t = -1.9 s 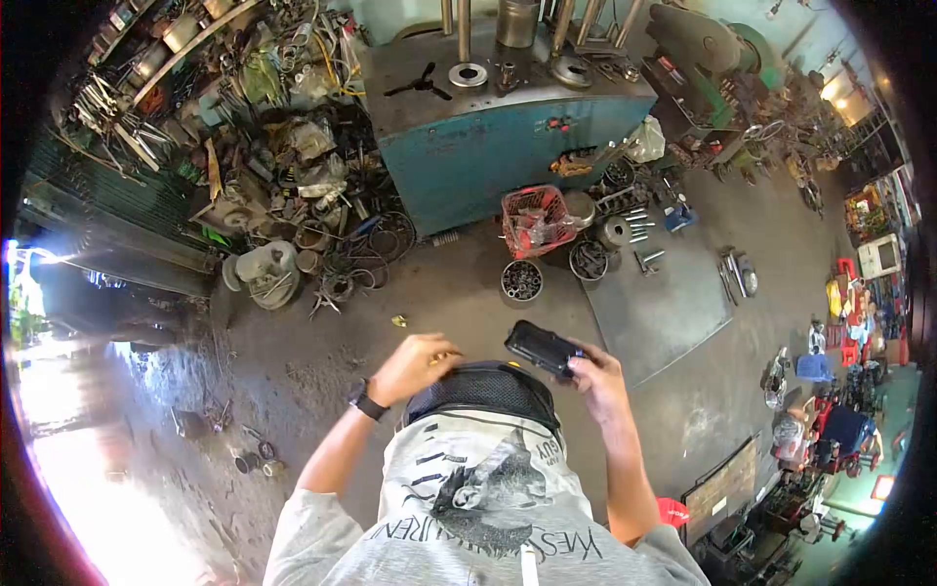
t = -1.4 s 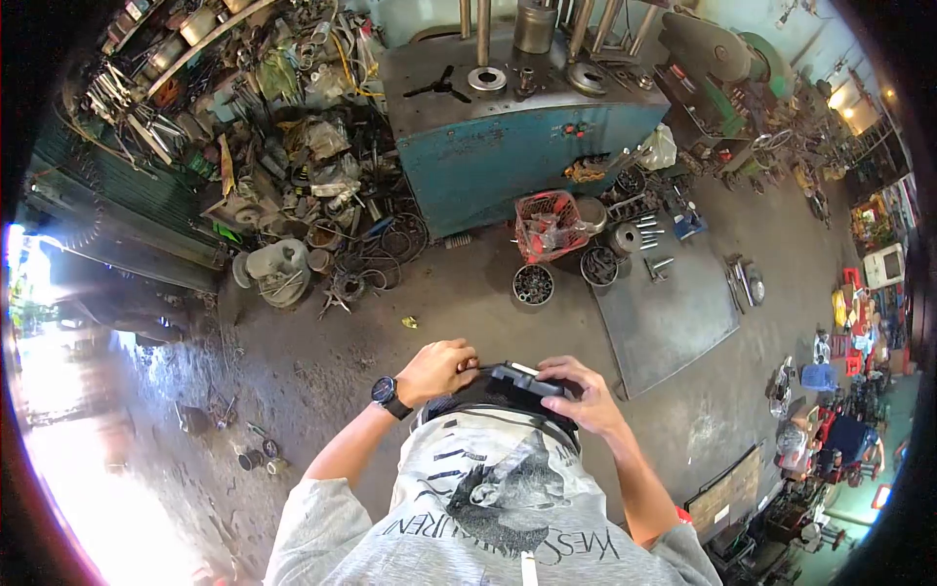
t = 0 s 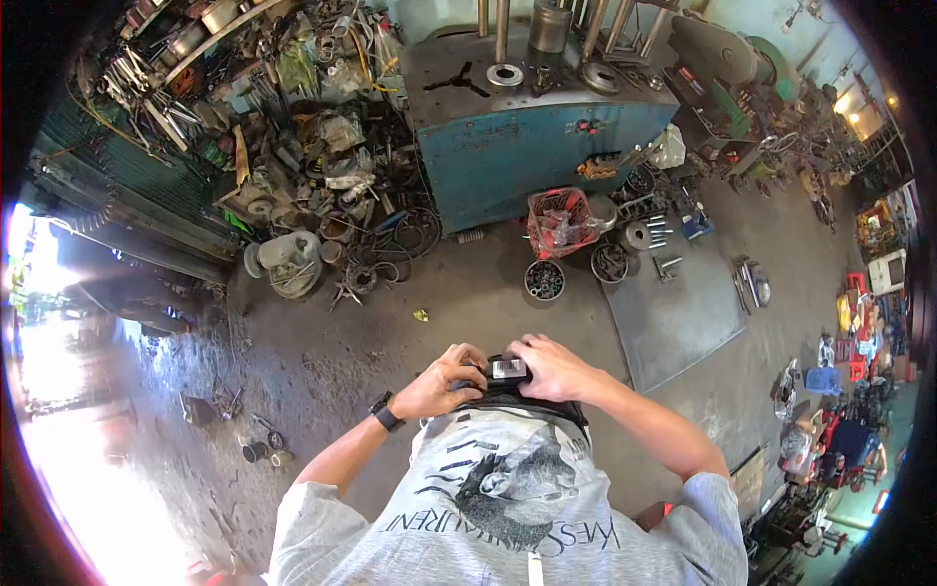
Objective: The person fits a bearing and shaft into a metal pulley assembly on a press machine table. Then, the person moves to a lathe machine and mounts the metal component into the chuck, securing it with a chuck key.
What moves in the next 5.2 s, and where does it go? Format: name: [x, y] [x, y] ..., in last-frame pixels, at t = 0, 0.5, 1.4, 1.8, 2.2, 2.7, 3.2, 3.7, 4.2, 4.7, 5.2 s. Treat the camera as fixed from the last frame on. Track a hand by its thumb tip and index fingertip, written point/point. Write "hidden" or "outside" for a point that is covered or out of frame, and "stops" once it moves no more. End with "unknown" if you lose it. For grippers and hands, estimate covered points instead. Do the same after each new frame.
short geared steel shaft: [542, 79] [542, 79] [542, 79] [542, 79] [542, 79] [542, 79] [542, 79] [542, 71] [505, 55] [506, 65] [505, 63]
left hand: [478, 400]/[482, 389] [495, 400]/[499, 386] [436, 386]/[437, 383] [423, 393]/[419, 389] [416, 385]/[409, 382] [475, 295]/[473, 297] [522, 190]/[525, 191] [490, 79]/[480, 63] [497, 83]/[487, 64] [494, 81]/[487, 62] [504, 61]/[501, 49]
right hand: [525, 388]/[512, 358] [509, 383]/[504, 359] [445, 383]/[451, 367] [447, 346]/[455, 338] [564, 417]/[566, 424] [622, 343]/[622, 344] [574, 115]/[577, 115] [535, 68]/[547, 70] [498, 52]/[509, 55] [520, 63]/[526, 61] [532, 63]/[533, 64]

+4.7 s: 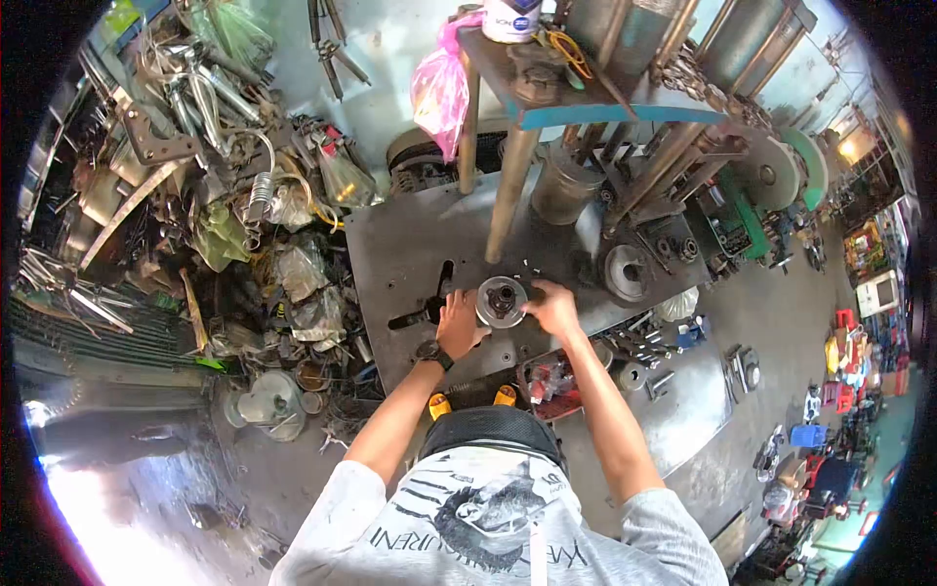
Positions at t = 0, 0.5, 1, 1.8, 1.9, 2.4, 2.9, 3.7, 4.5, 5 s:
left hand: [487, 330]/[476, 293] [503, 312]/[498, 282] [512, 305]/[508, 283] [491, 377]/[498, 399] [498, 382]/[502, 406] [491, 421]/[488, 432] [431, 431]/[422, 445] [383, 439]/[384, 452] [362, 505]/[366, 514] [374, 500]/[372, 510]
right hand: [525, 297]/[532, 287] [539, 271]/[540, 270] [519, 299]/[521, 290] [596, 454]/[601, 453] [580, 510]/[580, 508] [568, 520]/[570, 509] [559, 482]/[559, 475] [470, 478]/[471, 470] [551, 421]/[556, 421] [557, 526]/[558, 524]

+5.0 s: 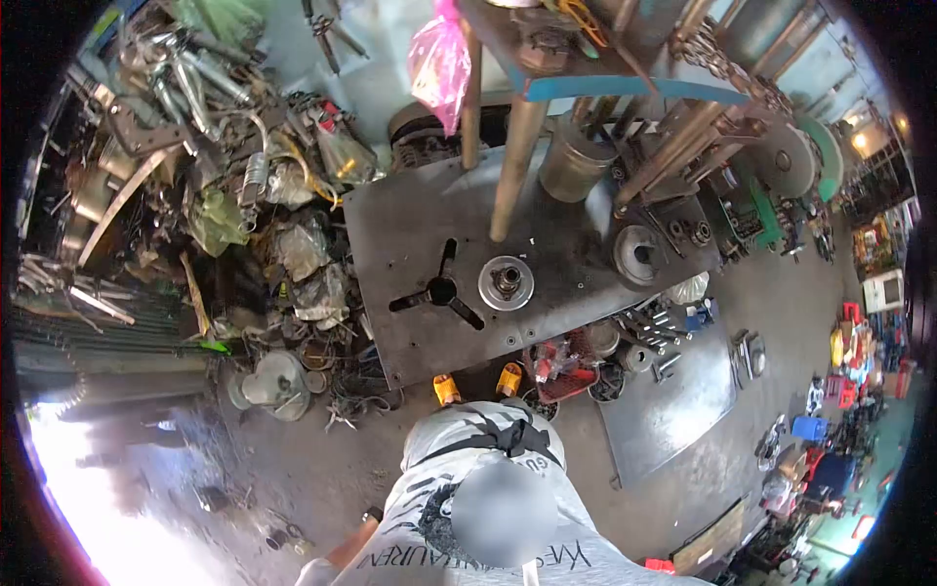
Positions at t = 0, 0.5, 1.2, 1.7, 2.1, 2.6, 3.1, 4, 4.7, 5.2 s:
round metal pulley: [507, 283] [507, 283] [515, 288] [529, 315] [513, 301] [452, 293] [413, 253] [527, 148] [548, 145] [549, 142]
left hand: [376, 485]/[374, 495] [461, 312]/[448, 284] [525, 314]/[505, 269] [490, 266]/[508, 287] [481, 281]/[492, 283] [444, 300]/[439, 296] [395, 248]/[403, 240] [515, 136]/[510, 130] [535, 126]/[544, 140] [538, 125]/[548, 136]
right hand: [559, 513]/[559, 511] [549, 292]/[546, 287] [540, 297]/[531, 279] [562, 313]/[556, 308] [553, 290]/[548, 299] [634, 175]/[615, 170] [630, 163]/[610, 176] [578, 179]/[610, 137] [581, 175]/[609, 135] [583, 172]/[603, 130]

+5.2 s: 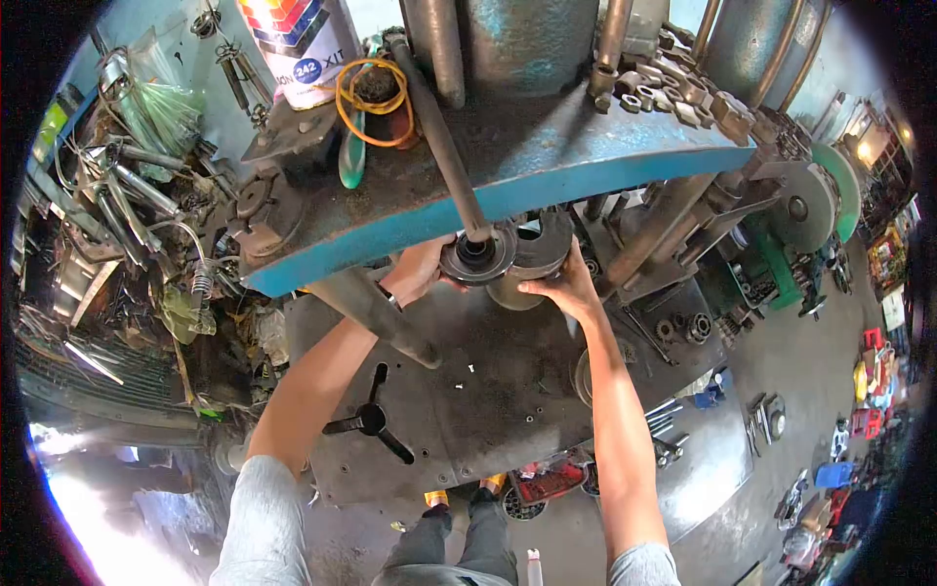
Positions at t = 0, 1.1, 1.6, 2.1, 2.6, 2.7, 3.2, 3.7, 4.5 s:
left hand: [453, 234]/[470, 246] [450, 232]/[462, 243] [448, 228]/[456, 240] [449, 229]/[458, 235] [453, 231]/[463, 244] [453, 232]/[461, 245] [452, 232]/[465, 247] [445, 233]/[451, 234] [452, 233]/[464, 249]
right hand: [520, 289]/[554, 223] [541, 331]/[575, 305] [591, 454]/[572, 455] [587, 445]/[577, 442] [587, 267]/[576, 253] [582, 234]/[564, 225] [580, 231]/[556, 226] [584, 359]/[581, 346] [652, 439]/[647, 450]

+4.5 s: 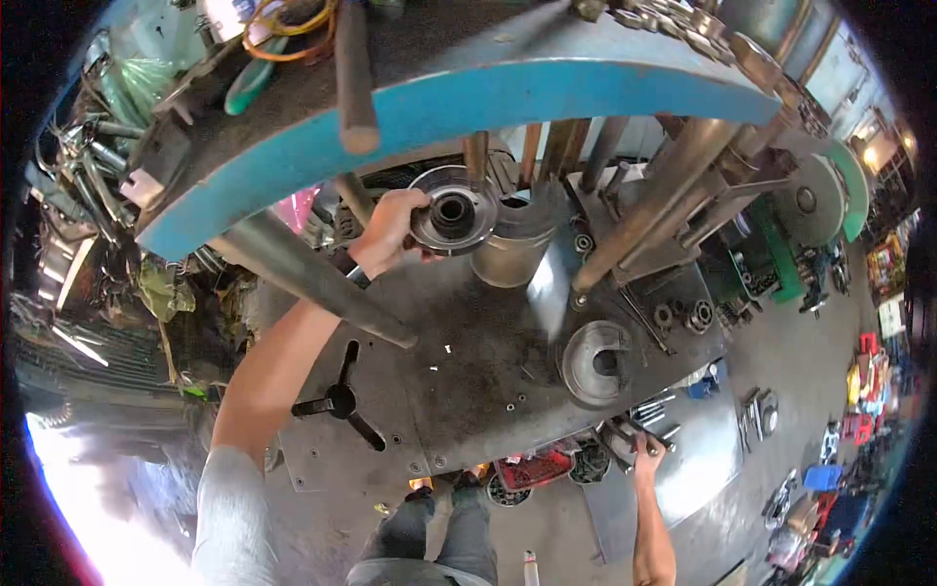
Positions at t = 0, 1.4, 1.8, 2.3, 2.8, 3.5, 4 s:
round metal pulley: [452, 211] [452, 210] [451, 209] [452, 208] [449, 208] [434, 207] [388, 220]
left hand: [424, 197]/[438, 215] [427, 197]/[438, 212] [425, 199]/[443, 215] [427, 197]/[446, 203] [418, 196]/[430, 207] [417, 194]/[425, 204] [358, 213]/[377, 223]
right hand: [643, 433]/[637, 444] [638, 430]/[640, 431] [638, 432]/[637, 438] [643, 430]/[636, 439] [638, 433]/[638, 432] [648, 464]/[642, 469] [591, 447]/[599, 443]

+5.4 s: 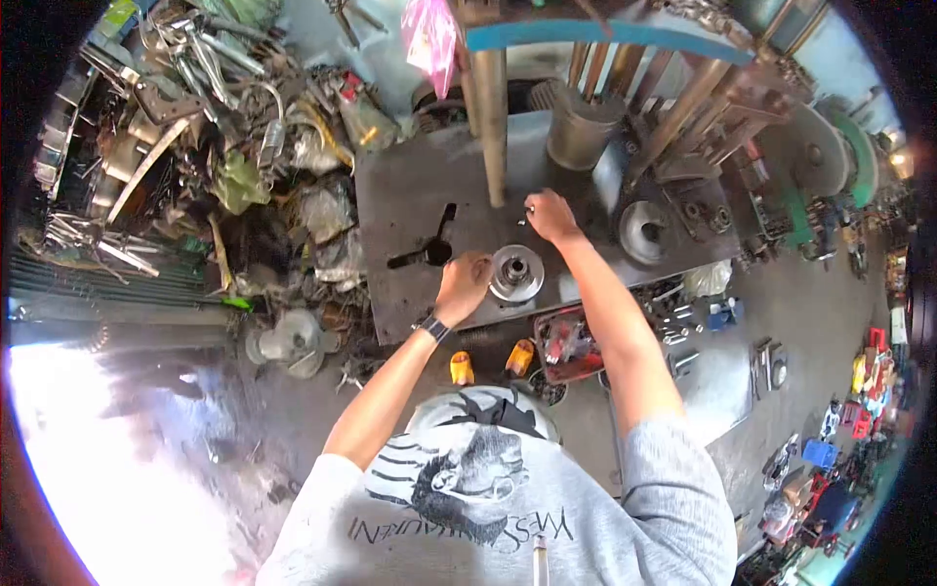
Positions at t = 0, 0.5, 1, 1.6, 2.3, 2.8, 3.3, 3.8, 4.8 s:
round metal pulley: [515, 274] [518, 273] [514, 274] [512, 282] [490, 279] [435, 136] [536, 103] [542, 113] [553, 103]
tiny metal pin: [529, 209] [561, 274] [529, 281] hidden hidden hidden hidden hidden hidden
left hand: [492, 267]/[489, 260] [521, 281]/[521, 255] [518, 280]/[521, 256] [524, 265]/[520, 251] [464, 259]/[490, 258] [413, 133]/[426, 131] [515, 79]/[523, 82] [513, 85]/[526, 88] [548, 90]/[551, 91]
right hand: [531, 209]/[530, 203] [560, 269]/[561, 268] [530, 284]/[536, 280] [538, 312]/[535, 283] [508, 250]/[518, 258] [619, 153]/[625, 144] [594, 139]/[614, 103] [583, 146]/[621, 104] [579, 142]/[616, 106]

